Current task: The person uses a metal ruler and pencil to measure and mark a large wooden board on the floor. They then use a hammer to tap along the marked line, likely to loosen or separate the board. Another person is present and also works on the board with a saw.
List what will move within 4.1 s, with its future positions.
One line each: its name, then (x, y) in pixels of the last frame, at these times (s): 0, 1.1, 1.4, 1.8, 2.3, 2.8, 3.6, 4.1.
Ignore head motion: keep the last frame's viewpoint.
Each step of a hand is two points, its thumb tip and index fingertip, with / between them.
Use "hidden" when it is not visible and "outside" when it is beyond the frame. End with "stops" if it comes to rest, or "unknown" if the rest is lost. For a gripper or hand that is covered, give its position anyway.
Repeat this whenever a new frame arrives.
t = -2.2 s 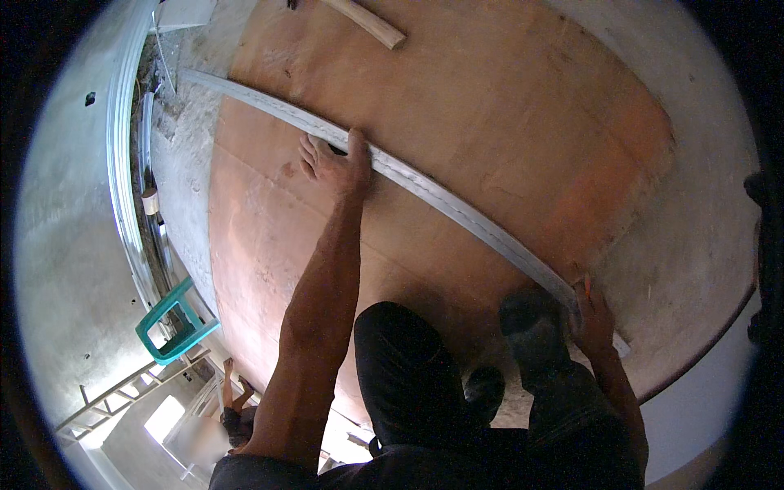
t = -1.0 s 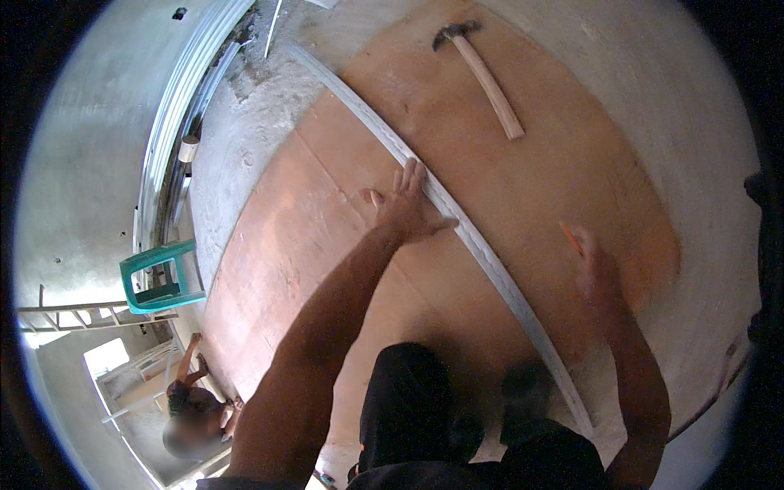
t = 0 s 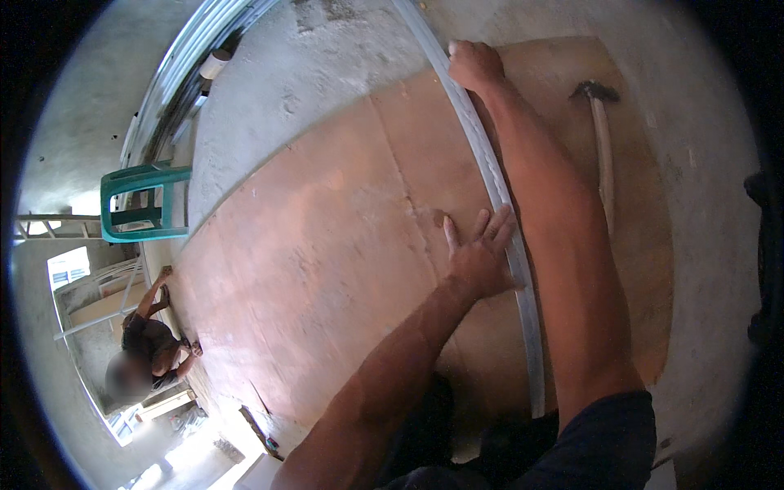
long metal straightedge: (497, 190) (496, 250) (497, 230) (498, 211) (505, 225) (513, 265) (564, 235) (527, 264)
left hand: (516, 283)/(508, 216) (513, 287)/(507, 212) (520, 292)/(509, 218) (518, 290)/(510, 221) (522, 293)/(510, 220) (517, 282)/(509, 208) (408, 412)/(407, 395) (397, 410)/(394, 393)
right hand: (454, 56)/(455, 55) (544, 353)/(544, 341) (534, 278)/(536, 271) (468, 83)/(467, 77) (488, 121)/(487, 117) (549, 358)/(549, 348) (543, 432)/(564, 422) (547, 438)/(561, 431)

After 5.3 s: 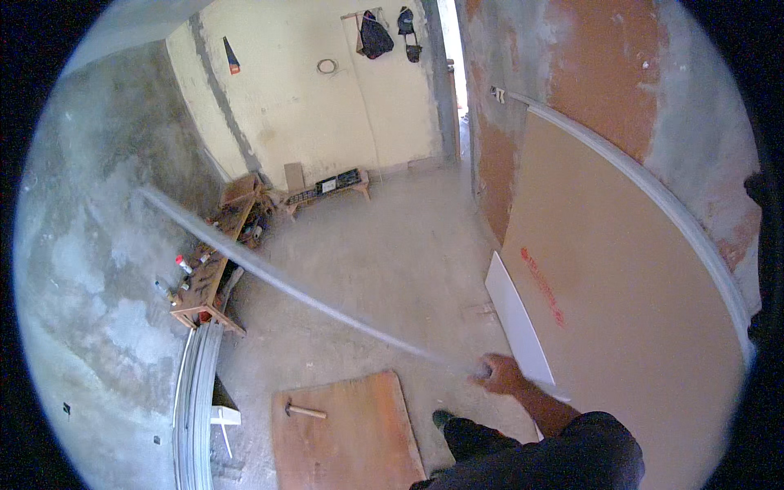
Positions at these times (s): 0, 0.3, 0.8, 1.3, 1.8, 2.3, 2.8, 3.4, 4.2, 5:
long metal straightedge: (312, 301) (459, 258) (507, 158) (512, 148) (515, 159) (510, 205) hidden hidden hidden hidden
orange pencil: hidden hidden hidden hidden hidden hidden hidden hidden (360, 263) (259, 266)
left hand: (377, 440)/(373, 440) (365, 457)/(362, 460) (396, 458)/(389, 452) (415, 413)/(409, 403) (412, 390)/(397, 387) (422, 390)/(418, 399) (427, 418)/(426, 428) (425, 469)/(428, 477) (430, 369)/(436, 384) (451, 410)/(457, 422)
right hand: (470, 381)/(483, 364) (543, 296)/(553, 277) (523, 145)/(520, 137) (519, 135)/(514, 128) (521, 133)/(518, 129) (488, 155)/(484, 153) (452, 266)/(449, 271) (432, 285)/(426, 288) (362, 265)/(363, 268) (257, 259)/(242, 273)

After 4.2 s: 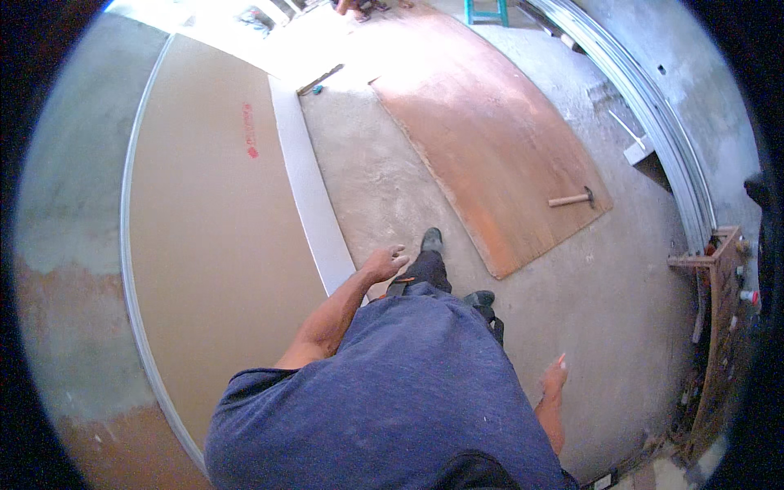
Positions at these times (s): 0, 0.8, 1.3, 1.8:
orange pencil: (561, 359) (612, 225) hidden hidden
left hand: (407, 260)/(400, 250) (377, 231)/(372, 224) (346, 227)/(344, 224) (344, 222)/(343, 219)
right hand: (557, 357)/(556, 355) (620, 230)/(627, 194) outside outside

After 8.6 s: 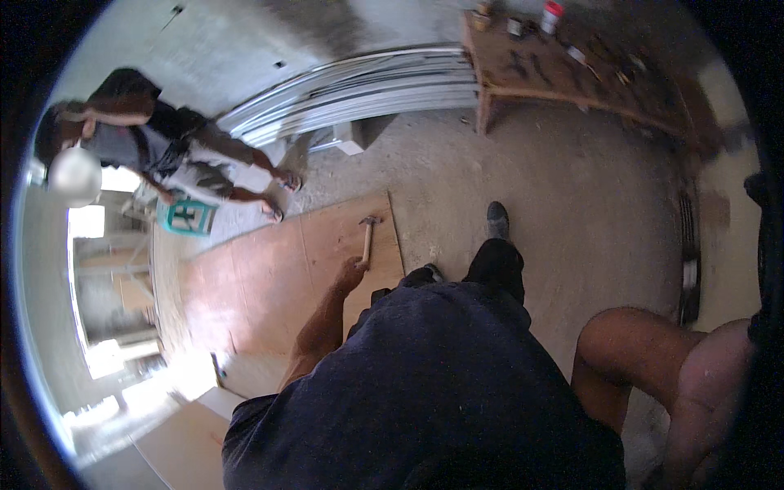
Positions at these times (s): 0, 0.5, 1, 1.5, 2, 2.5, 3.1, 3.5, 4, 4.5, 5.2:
claw hammer with wooden handle: (368, 240) (368, 240) (368, 240) (368, 240) (368, 240) (368, 240) (378, 226) (373, 207) (379, 206) (369, 199) (351, 197)
left hand: (368, 263)/(363, 257) (441, 318)/(434, 323) (484, 368)/(484, 369) (444, 326)/(439, 331) (381, 255)/(383, 264) (406, 202)/(413, 203) (404, 199)/(409, 203) (398, 207)/(404, 208) (366, 223)/(375, 221) (357, 211)/(360, 210) (342, 214)/(347, 209)

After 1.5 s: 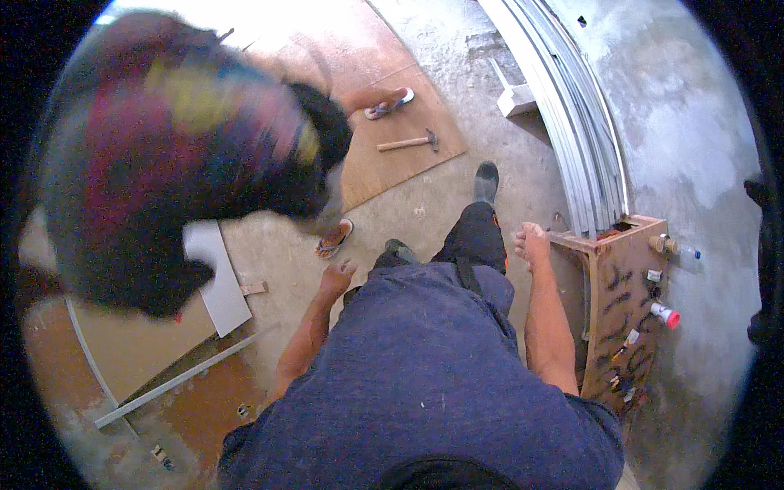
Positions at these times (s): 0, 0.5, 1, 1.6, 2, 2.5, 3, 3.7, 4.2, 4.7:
claw hammer with wooden handle: (409, 143) (409, 143) (409, 143) (432, 154) (449, 142) (452, 150) (456, 137) (453, 117) (450, 113) (434, 83)
left hand: (355, 266)/(348, 260) (407, 187)/(397, 188) (465, 182)/(465, 188) (468, 179)/(464, 184) (457, 174)/(458, 180) (430, 140)/(435, 148) (441, 127)/(443, 129) (433, 111)/(439, 115) (448, 105)/(453, 107) (423, 122)/(428, 126)
right hand: (524, 224)/(520, 225) (498, 136)/(496, 141) (416, 142)/(416, 156) (436, 139)/(438, 143) (451, 128)/(453, 132) (447, 139)/(449, 143) (449, 133)/(454, 136) (442, 108)/(448, 107) (445, 108)/(448, 109) (431, 78)/(436, 78)

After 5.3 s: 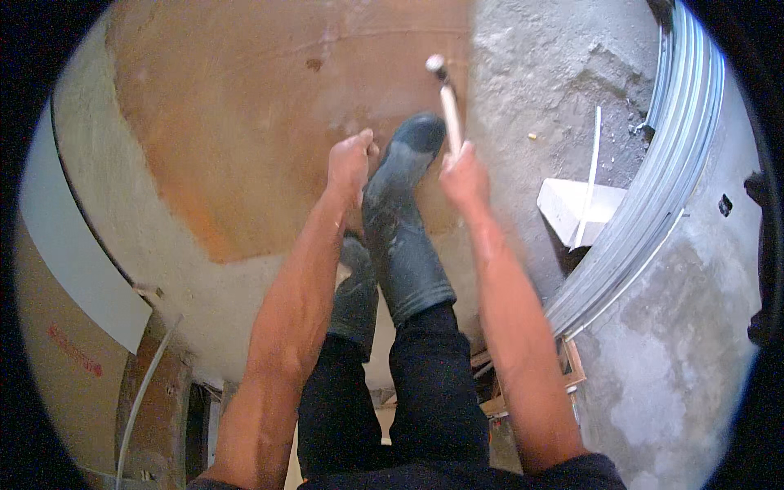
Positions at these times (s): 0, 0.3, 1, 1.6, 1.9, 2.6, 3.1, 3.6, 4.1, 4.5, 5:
claw hammer with wooden handle: (452, 125) (444, 128) (444, 133) (467, 181) (481, 79) outside outside hidden hidden outside hidden
left hand: (368, 134)/(374, 154) (396, 105)/(402, 120) (428, 108)/(425, 124) (438, 103)/(455, 117) (447, 25)/(459, 23) unknown
right hand: (446, 155)/(463, 150) (443, 167)/(459, 159) (426, 158)/(442, 163) (445, 219)/(441, 209) (454, 101)/(447, 99) outside outside unknown

